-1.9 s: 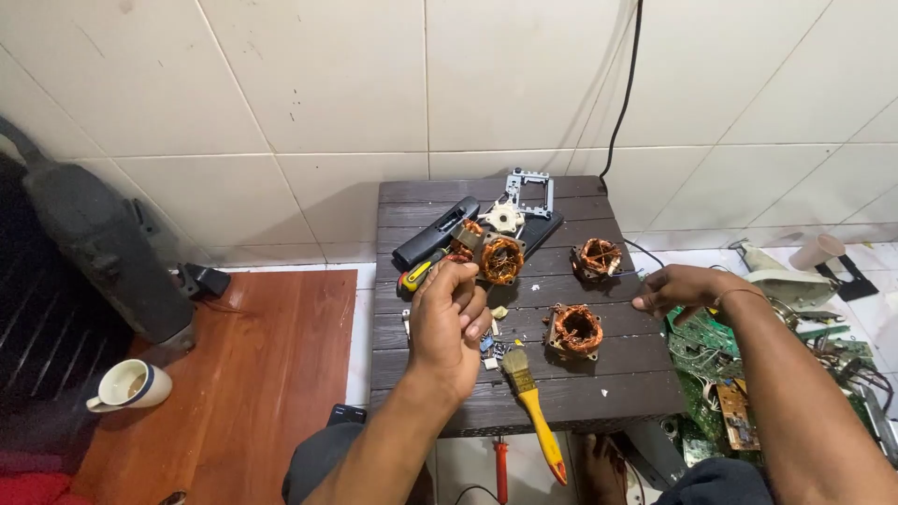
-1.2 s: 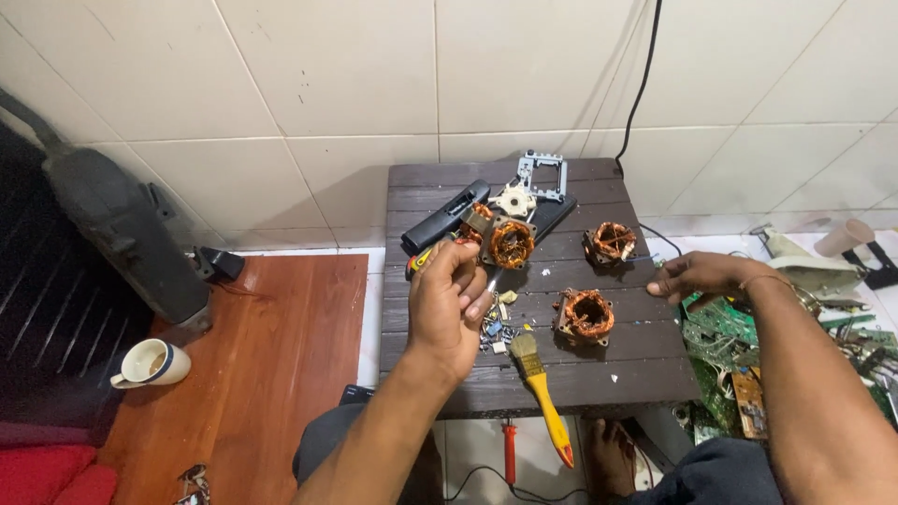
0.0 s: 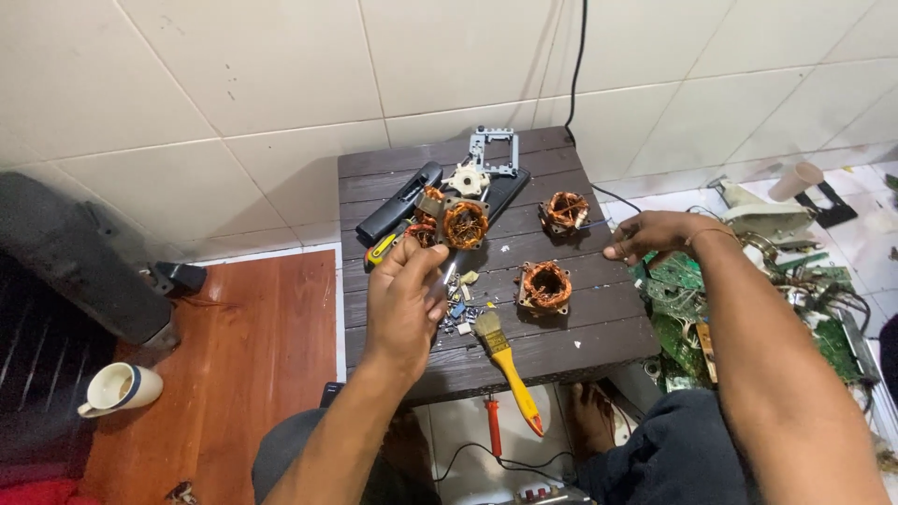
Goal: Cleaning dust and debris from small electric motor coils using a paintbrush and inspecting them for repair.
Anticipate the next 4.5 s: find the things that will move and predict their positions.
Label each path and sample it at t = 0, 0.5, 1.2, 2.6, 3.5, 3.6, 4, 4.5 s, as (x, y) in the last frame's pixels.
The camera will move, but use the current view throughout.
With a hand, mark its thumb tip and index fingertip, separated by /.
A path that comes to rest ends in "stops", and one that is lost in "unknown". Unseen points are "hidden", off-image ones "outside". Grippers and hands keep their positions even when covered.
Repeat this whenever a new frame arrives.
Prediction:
left hand: (444, 247)/(427, 268) (446, 252)/(424, 278) (473, 294)/(448, 313) (506, 352)/(492, 350) (519, 375)/(512, 358) (522, 381)/(519, 359) (497, 382)/(523, 368) (502, 377)/(517, 369)
right hand: (603, 257)/(614, 249) (602, 257)/(615, 247) (603, 230)/(609, 227) (548, 236)/(559, 195) (549, 233)/(558, 200) (549, 234)/(558, 200) (550, 234)/(560, 202) (548, 241)/(559, 195)

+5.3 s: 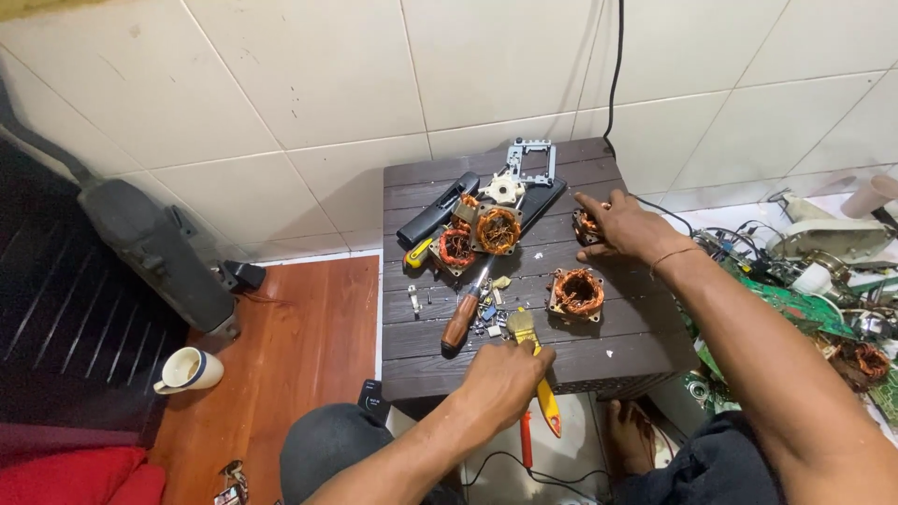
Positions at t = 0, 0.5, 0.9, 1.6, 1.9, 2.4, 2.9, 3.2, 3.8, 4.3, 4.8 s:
yellow-handled paintbrush: (537, 373) (547, 326) (477, 277) (491, 294) (486, 277) (531, 292) (498, 260) (469, 252) (474, 251) (479, 254) (488, 266)
copper motor coil with blue wire: (589, 224) (590, 216) (576, 209) (541, 277) (565, 250) (579, 258) (580, 248) (565, 261) (558, 271) stops
left hand: (516, 377)/(533, 364) (545, 338)/(551, 326) (495, 270)/(499, 272) (515, 289)/(522, 287) (502, 268)/(512, 271) (543, 301)/(559, 289) (512, 258)/(523, 248) (476, 247)/(489, 249) (483, 239)/(489, 242) (488, 242)/(490, 249) (500, 257)/(501, 284)
right hand: (576, 258)/(574, 192) (574, 241)/(579, 205) (594, 182)/(555, 177) (537, 236)/(510, 244) (567, 203)/(546, 225) (583, 205)/(555, 229) (581, 217)/(557, 218) (557, 283)/(537, 235) (550, 309)/(535, 230) (550, 314)/(533, 218) (556, 309)/(541, 216)

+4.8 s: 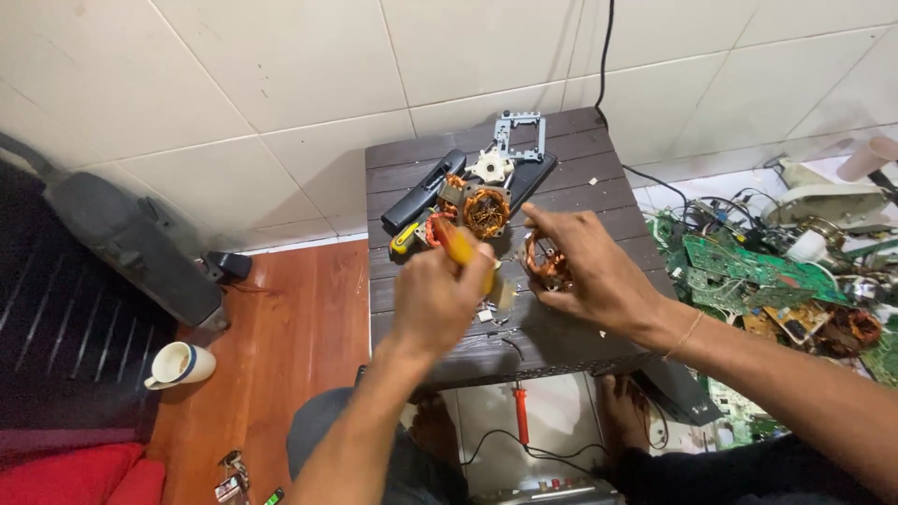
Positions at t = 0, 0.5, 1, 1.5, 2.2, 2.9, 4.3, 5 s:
yellow-handled paintbrush: (470, 257) (458, 247) (507, 274) (497, 273) (453, 241) (468, 236) (419, 238) (437, 242)
copper motor coil with blue wire: (547, 260) (554, 249) (551, 249) (547, 267) (539, 266) (548, 233) (466, 214) (481, 224)
copper motor coil: (568, 285) (568, 285) (568, 285) (568, 285) (568, 285) (568, 285) (560, 264) (594, 218)
left hand: (482, 247)/(485, 276) (474, 231)/(485, 250) (530, 269)/(536, 275) (513, 270)/(517, 274) (470, 224)/(484, 231) (471, 227)/(490, 211) (452, 213)/(449, 217) (474, 216)/(469, 220)
right hand: (544, 297)/(526, 200) (543, 284)/(543, 191) (549, 297)/(536, 209) (549, 310)/(534, 236) (556, 271)/(510, 286) (535, 262)/(537, 203) (564, 294)/(556, 235) (575, 237)/(585, 172)

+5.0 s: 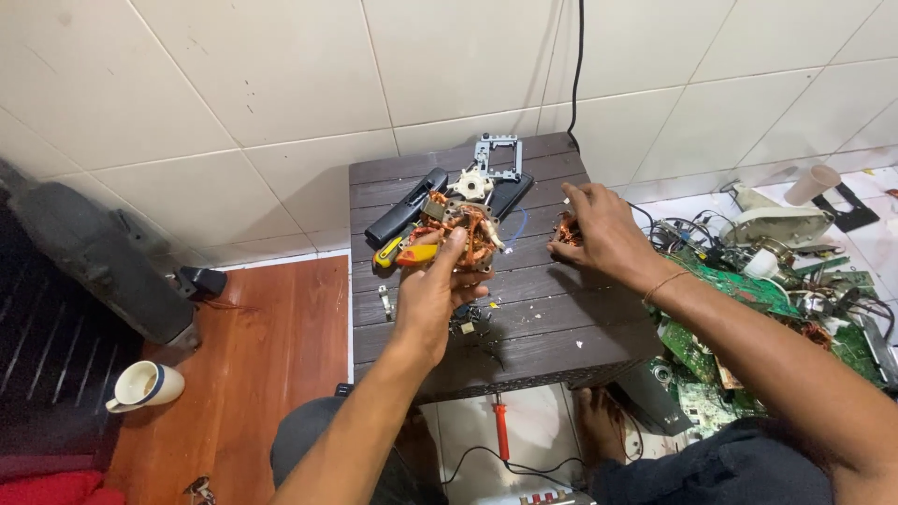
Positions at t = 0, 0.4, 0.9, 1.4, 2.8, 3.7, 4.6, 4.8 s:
yellow-handled paintbrush: (425, 252) (443, 250) (463, 255) (499, 288) (494, 307) (488, 289) (479, 302) (513, 307)
copper motor coil with blue wire: (467, 236) (492, 253) (537, 268) (561, 269) (555, 280) (563, 285) (558, 255) (557, 263)
copper motor coil: (571, 231) (589, 227) stops
left hand: (461, 227)/(455, 232) (482, 232)/(478, 236) (481, 242)/(488, 231) (515, 280)/(527, 275) (501, 293)/(513, 309) (495, 274)/(518, 282) (489, 286)/(499, 297) (530, 314)/(534, 295)
right hand: (554, 249)/(562, 188) (499, 207)/(493, 221) (534, 228)/(519, 228) (552, 233)/(546, 231) (558, 246)/(534, 240) (554, 244)/(539, 251) (568, 221)/(550, 234) (572, 216)/(537, 245)

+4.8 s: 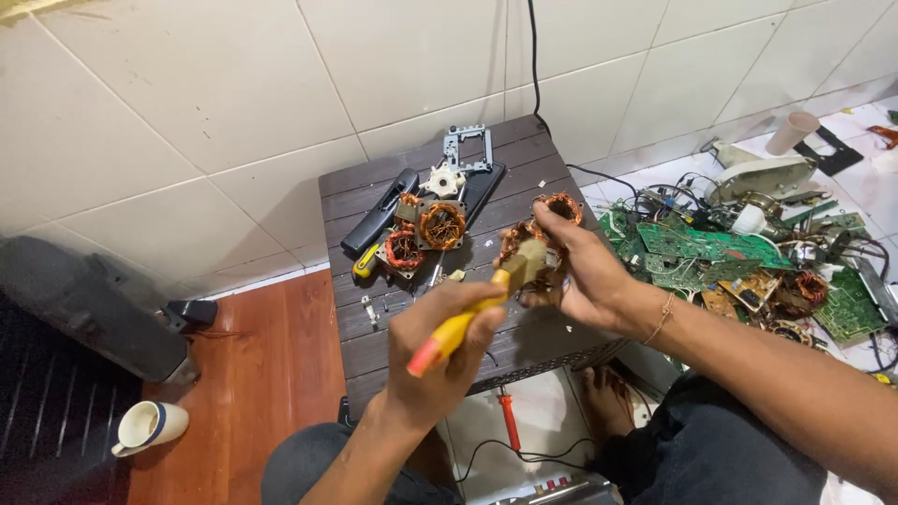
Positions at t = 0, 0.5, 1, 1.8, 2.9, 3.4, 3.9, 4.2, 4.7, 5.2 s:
yellow-handled paintbrush: (477, 309) (488, 309) (483, 310) (480, 303) (448, 297) (468, 312) (449, 311) (455, 327) (411, 299) (475, 330)
copper motor coil with blue wire: (529, 252) (526, 256) (511, 247) (518, 229) (517, 237) (518, 239) (523, 241) (523, 252) (521, 265) (522, 264)
left hand: (494, 314)/(499, 292) (504, 307)/(512, 301) (505, 308)/(509, 299) (503, 302)/(502, 296) (458, 283)/(466, 276) (488, 302)/(490, 314) (459, 297)/(473, 309) (470, 302)/(486, 321) (416, 287)/(437, 276) (490, 331)/(499, 312)
right hand: (537, 202)/(506, 237) (527, 212)/(500, 243) (530, 226)/(514, 228) (543, 202)/(523, 213) (539, 200)/(506, 221) (538, 205)/(512, 225) (546, 199)/(511, 229) (534, 206)/(516, 244) (516, 208)/(494, 261) (527, 216)/(483, 253)

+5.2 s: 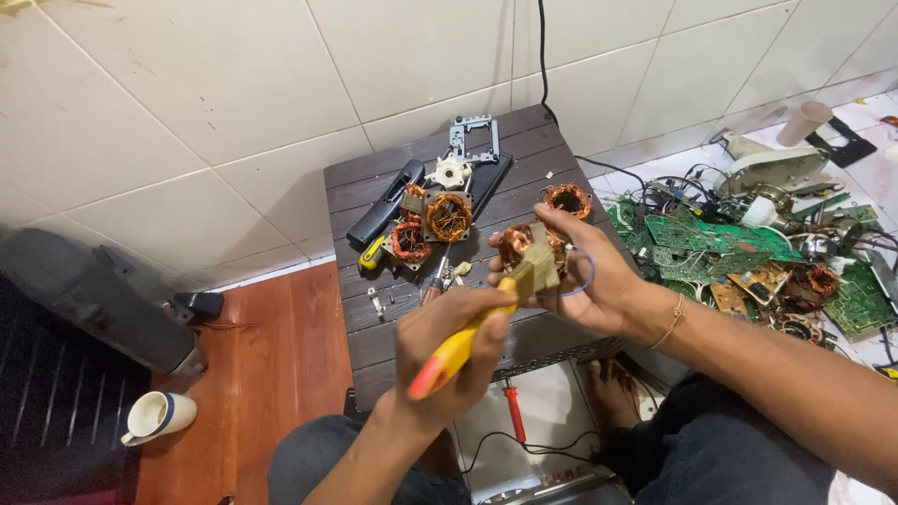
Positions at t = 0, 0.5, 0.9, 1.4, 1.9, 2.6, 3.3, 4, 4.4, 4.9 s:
yellow-handled paintbrush: (484, 320) (478, 328) (456, 324) (468, 321) (452, 307) (456, 321) (469, 308) (472, 319) (450, 301) (431, 293)
copper motor coil with blue wire: (530, 254) (531, 246) (540, 236) (533, 234) (537, 252) (544, 264) (531, 283) (536, 267) stops
left hand: (499, 321)/(509, 302) (496, 327)/(501, 314) (472, 302)/(470, 323) (487, 301)/(488, 316) (469, 294)/(476, 286) (477, 311)/(482, 297) (487, 291)/(481, 303) (496, 300)/(499, 306) (465, 281)/(466, 301) (442, 264)/(446, 291)
right hand: (536, 205)/(491, 243) (545, 198)/(494, 234) (555, 188)/(510, 225) (555, 187)/(494, 224) (538, 202)/(513, 227) (547, 197)/(494, 246) (528, 221)/(489, 270) (548, 205)/(501, 245) stops

